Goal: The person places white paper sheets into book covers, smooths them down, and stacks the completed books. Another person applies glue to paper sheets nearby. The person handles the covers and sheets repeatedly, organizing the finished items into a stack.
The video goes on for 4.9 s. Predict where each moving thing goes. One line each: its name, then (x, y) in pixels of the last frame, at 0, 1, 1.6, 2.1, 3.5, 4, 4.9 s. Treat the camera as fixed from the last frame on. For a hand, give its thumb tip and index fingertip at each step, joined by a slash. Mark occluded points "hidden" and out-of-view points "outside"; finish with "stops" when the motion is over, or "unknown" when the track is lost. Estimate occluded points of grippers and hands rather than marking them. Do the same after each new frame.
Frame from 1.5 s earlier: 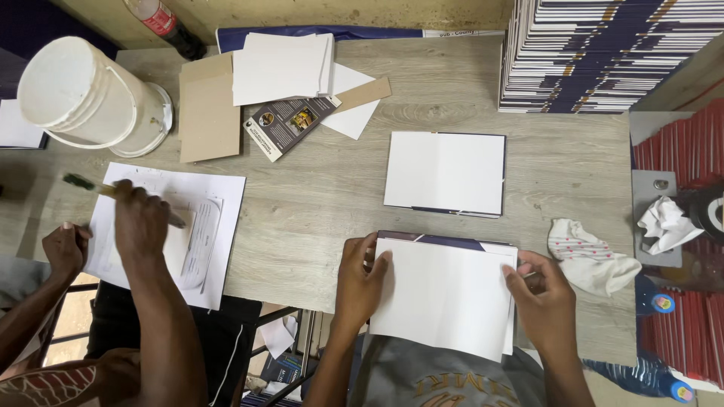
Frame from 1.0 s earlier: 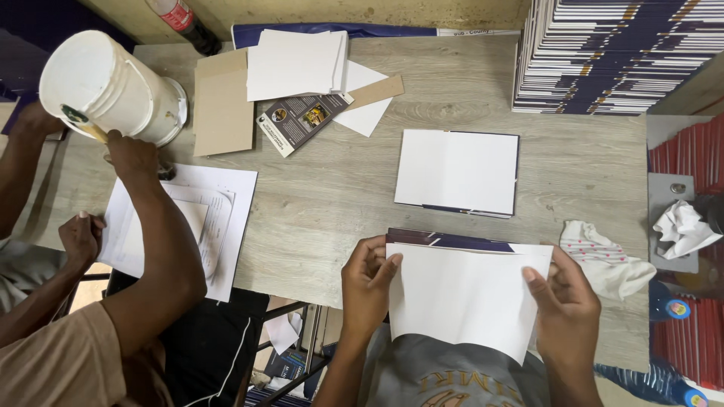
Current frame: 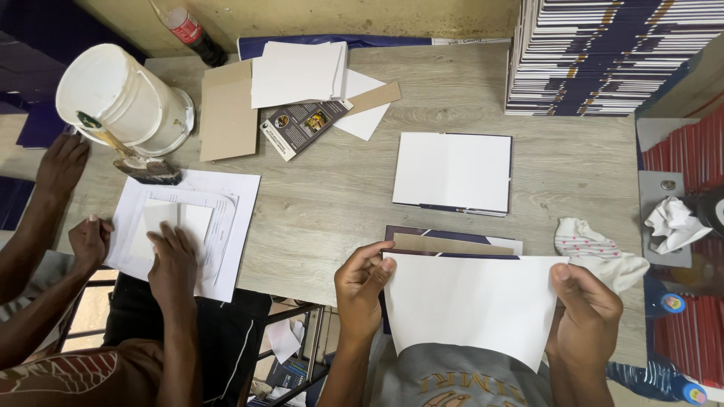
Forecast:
white paper sheet: (471, 305) (465, 308) (459, 258) (461, 269) (471, 256) (472, 274) (448, 270)
purple printed book cover: (455, 254) (449, 255) (450, 255) (453, 267) (463, 256) (461, 271) (446, 269)
white sock with pink dots: (600, 254) (600, 254) (600, 254) (600, 254) (390, 251) (516, 229) (512, 258)
left hand: (393, 266)/(393, 251) (384, 267)/(387, 253) (393, 277)/(399, 270) (517, 292)/(485, 235) (508, 324)/(518, 289) (433, 258)/(453, 243) (344, 213)/(375, 202)
right hand: (559, 272)/(550, 287) (553, 274)/(541, 288) (533, 287)/(525, 316) (522, 302)/(544, 338) (393, 278)/(384, 283) (526, 240)/(527, 239) (516, 260)/(522, 252)

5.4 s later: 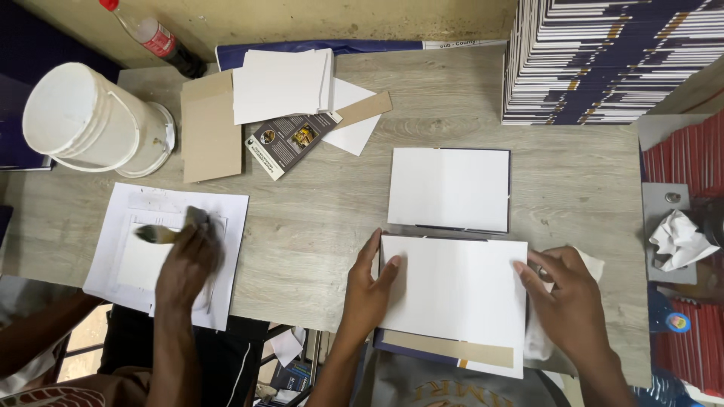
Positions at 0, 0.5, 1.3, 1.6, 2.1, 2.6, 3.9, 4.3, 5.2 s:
purple printed book cover: (448, 286) (452, 167) (462, 196) (462, 182) (453, 187) (445, 189) (439, 186) stops
stack of paper-lined covers: (449, 189) (449, 189) (456, 189) (463, 167) (452, 179) (444, 186) stops
white paper sheet: hidden hidden hidden hidden hidden hidden (235, 234) (247, 237) (388, 274)
left hand: (398, 264)/(379, 234) (384, 180)/(381, 181) (426, 172)/(413, 179) (420, 172)/(410, 153) (413, 200)/(394, 184) (420, 191)/(399, 178) (304, 174)/(284, 161) (228, 213)/(226, 212) (391, 292)/(388, 285)
right hand: (522, 275)/(523, 263) (520, 177)/(509, 192) (499, 197)/(525, 187) (498, 210)/(519, 176) (489, 206)/(506, 195) (479, 210)/(494, 189) (534, 165)/(530, 159) (571, 189)/(562, 194) (409, 266)/(411, 267)

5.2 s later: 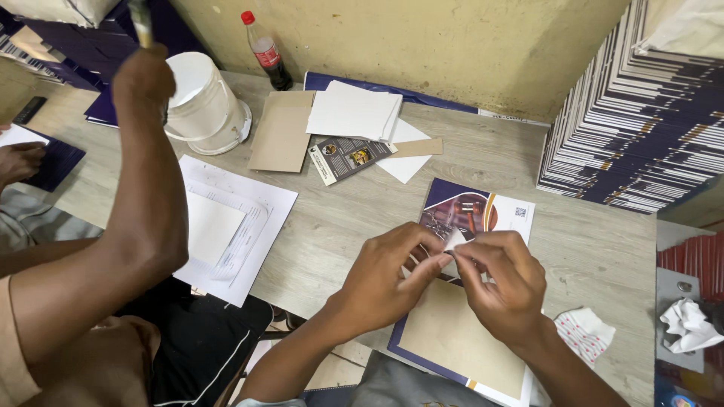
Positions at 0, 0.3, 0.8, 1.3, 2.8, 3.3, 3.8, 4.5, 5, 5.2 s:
white paper sheet: (455, 242) (452, 307) (477, 339) (473, 343) (478, 360) (485, 363) (479, 363) (465, 317) stops
purple printed book cover: (464, 339) (464, 339) (464, 339) (476, 289) (467, 301) (469, 305) (466, 306) (458, 313) stops
left hand: (449, 264)/(443, 262) (463, 279)/(479, 267) (413, 280)/(407, 289) (429, 300)/(409, 273) (398, 299)/(399, 293) (408, 302)/(411, 293) (400, 298)/(405, 292) (404, 266)/(395, 243) (447, 316)/(414, 268) (438, 314)/(399, 269)
right hand: (460, 255)/(463, 255) (475, 286)/(481, 286) (560, 335)/(565, 342) (528, 342)/(540, 328) (570, 338)/(570, 341) (576, 338)/(574, 344) (568, 340)/(569, 350) (523, 381)/(515, 374) (519, 381)/(547, 399) (536, 393)/(560, 368)

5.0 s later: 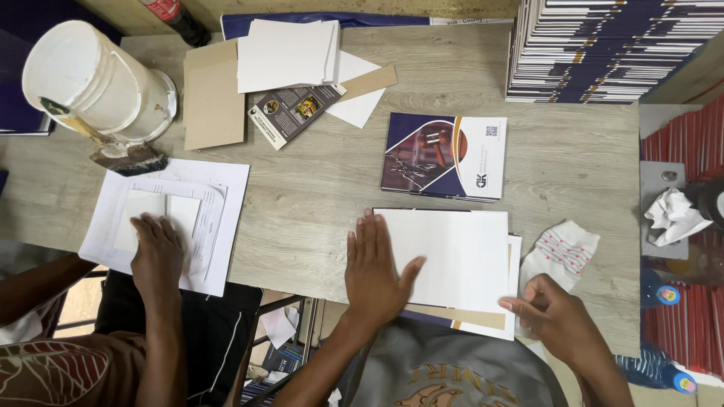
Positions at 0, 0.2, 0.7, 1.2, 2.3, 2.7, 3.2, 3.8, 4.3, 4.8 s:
white sock with pink dots: (559, 258) (559, 258) (454, 227) (348, 299) (538, 272) (537, 276) stops
stack of paper-lined covers: (443, 158) (443, 158) (443, 158) (443, 158) (443, 158) (443, 158) (443, 158) (441, 161) (449, 149) (457, 144)
white paper sheet: (441, 259) (440, 261) (437, 257) (441, 254) (439, 258) (439, 258) (434, 160) (443, 162) (451, 154) (457, 155)
purple printed book cover: (437, 257) (435, 259) (433, 256) (436, 253) (435, 256) (435, 256) (434, 160) (440, 161) (449, 152) (457, 152)
left hand: (422, 264)/(379, 222) (412, 265)/(365, 227) (493, 345)/(471, 276) (476, 323)/(473, 277) (347, 217)/(363, 195) (374, 234)/(375, 218) (402, 139)/(379, 130) (399, 130)/(386, 139) (410, 140)/(405, 125) (417, 158)/(401, 142)
right hand: (505, 307)/(534, 317) (524, 311)/(545, 281) (495, 233)/(508, 235) (374, 331)/(374, 325) (559, 290)/(568, 296) (509, 244)/(510, 228) (475, 156)/(499, 143) (490, 162)/(499, 151) (489, 153)/(510, 124) (490, 175)/(517, 155)

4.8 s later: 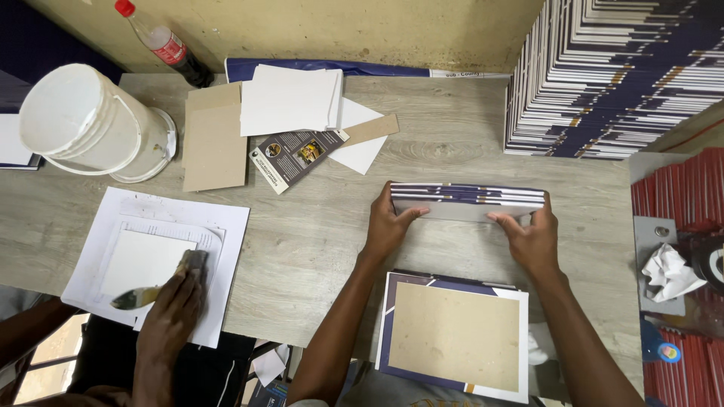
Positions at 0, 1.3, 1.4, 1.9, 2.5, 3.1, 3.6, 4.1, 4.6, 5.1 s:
white sock with pink dots: (541, 345) (541, 345) (541, 345) (541, 345) (541, 345) (541, 345) (569, 320) (589, 333) stops
stack of paper-lined covers: (466, 200) (454, 218) stops
purple printed book cover: (466, 208) (454, 218) stops
white paper sheet: hidden (168, 264) (168, 264) (168, 264) (168, 264) (168, 264) (168, 264) (168, 264) (327, 279) (312, 281)
purple printed book cover: (454, 336) (454, 336) (454, 336) (454, 336) (454, 336) (454, 336) (454, 336) (459, 343) (459, 348) (455, 353)
stack of unlined book covers: (454, 333) (454, 333) (454, 333) (454, 333) (454, 333) (454, 333) (454, 333) (458, 342) (459, 348) (455, 353)
left hand: (429, 215)/(412, 197) (455, 214)/(446, 184) (445, 203)/(423, 177) (435, 204)/(420, 179) (426, 210)/(411, 182) (376, 234)/(366, 205) (356, 299)/(373, 273) (394, 315)/(391, 290) (313, 273)/(305, 257) (277, 298)/(272, 296)
right hand: (498, 231)/(524, 212) (462, 219)/(478, 190) (463, 229)/(481, 195) (443, 215)/(459, 186) (473, 229)/(496, 194) (584, 287)/(581, 270) (585, 312)/(603, 294) (520, 335)/(531, 304) (558, 328)/(541, 306) (585, 326)/(571, 316)

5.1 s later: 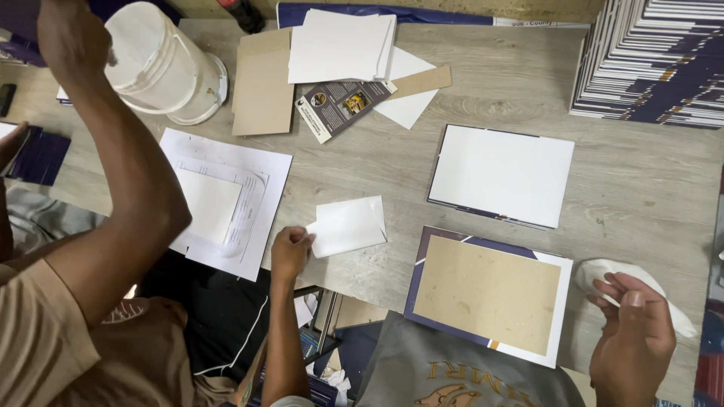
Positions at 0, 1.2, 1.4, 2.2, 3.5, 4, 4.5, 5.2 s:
white paper sheet: (347, 226) (430, 394) (446, 397) (494, 311) (551, 352) (550, 355) (556, 359) (557, 359)
purple printed book cover: (489, 295) (489, 295) (489, 295) (489, 295) (504, 276) (507, 276) (509, 280) (506, 284)
left hand: (313, 240)/(308, 239) (379, 304)/(380, 286) (435, 292)/(444, 270) (426, 255)/(423, 256) (429, 278)/(428, 257) (429, 280)/(430, 275) (422, 278)/(436, 268) (423, 276)/(433, 267)
right hand: (636, 297)/(621, 287) (466, 325)/(470, 329) (466, 340)/(470, 343) (562, 290)/(561, 296) (612, 311)/(595, 331) (616, 306)/(602, 325) (644, 311)/(595, 318) (624, 303)/(615, 346)

